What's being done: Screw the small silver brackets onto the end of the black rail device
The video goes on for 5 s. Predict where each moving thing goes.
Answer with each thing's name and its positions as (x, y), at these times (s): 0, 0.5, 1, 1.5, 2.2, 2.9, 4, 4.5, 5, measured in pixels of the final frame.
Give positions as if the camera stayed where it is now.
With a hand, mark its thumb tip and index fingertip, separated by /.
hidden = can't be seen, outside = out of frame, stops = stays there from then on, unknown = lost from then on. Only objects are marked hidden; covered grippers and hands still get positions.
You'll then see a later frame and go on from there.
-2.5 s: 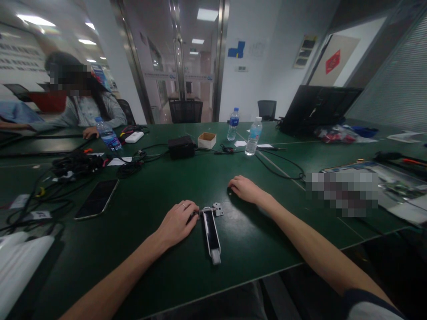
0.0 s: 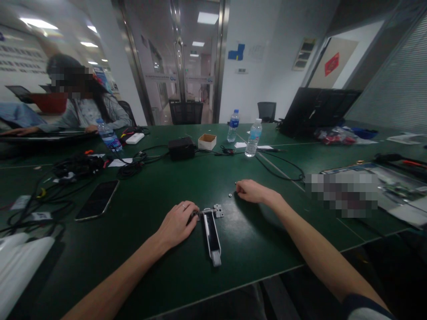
right hand: (241, 193)/(238, 194) (209, 214)/(208, 213) (203, 221)/(202, 218) (217, 205)/(215, 205) (220, 213)/(219, 211) (220, 213)/(219, 211) (221, 211)/(218, 211) (220, 212)/(218, 212) (218, 208)/(217, 210)

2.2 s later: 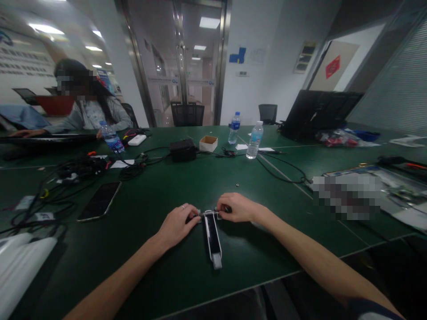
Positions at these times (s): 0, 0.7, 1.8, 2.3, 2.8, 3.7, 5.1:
right hand: (221, 215)/(221, 213) (222, 216)/(221, 213) (222, 213)/(220, 213) (221, 214)/(220, 214) (220, 210)/(219, 212) (221, 216)/(219, 214) (232, 198)/(232, 196)

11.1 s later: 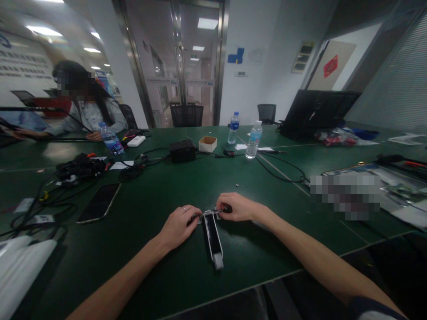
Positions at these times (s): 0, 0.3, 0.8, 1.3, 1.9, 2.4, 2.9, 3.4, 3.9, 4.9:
right hand: (221, 215)/(220, 212) (221, 215)/(220, 212) (221, 215)/(220, 213) (221, 212)/(220, 210) (220, 216)/(220, 213) (237, 188)/(234, 183) (219, 198)/(216, 197) (207, 219)/(202, 217) (221, 212)/(221, 210) (220, 215)/(220, 213)

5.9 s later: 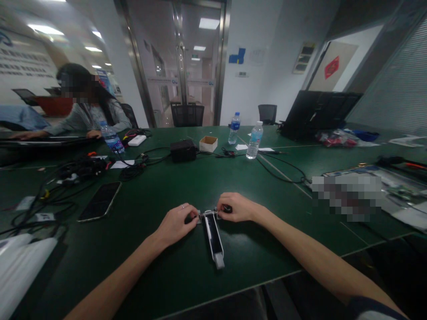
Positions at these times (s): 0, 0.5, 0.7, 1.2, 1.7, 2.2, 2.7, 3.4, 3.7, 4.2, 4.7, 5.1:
right hand: (221, 215)/(221, 213) (220, 215)/(220, 213) (221, 215)/(221, 213) (221, 215)/(221, 213) (221, 215)/(220, 213) (221, 215)/(221, 213) (220, 215)/(220, 213) (220, 215)/(221, 213) (221, 215)/(220, 213) (221, 215)/(221, 213) (214, 215)/(213, 212) (203, 239)/(206, 234)

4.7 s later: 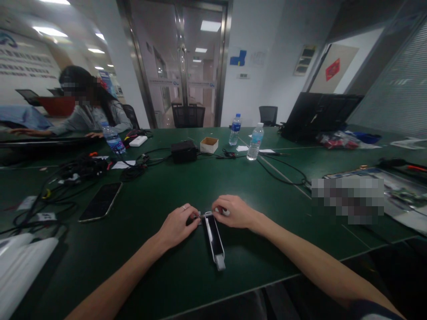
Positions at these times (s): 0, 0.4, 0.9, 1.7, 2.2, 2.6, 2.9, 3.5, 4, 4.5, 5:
black rail device with silver frame: (214, 238) (216, 243) (226, 192) (248, 166) stops
right hand: (214, 216)/(213, 213) (204, 240)/(207, 235) (232, 195)/(223, 185) (249, 168)/(248, 165) stops

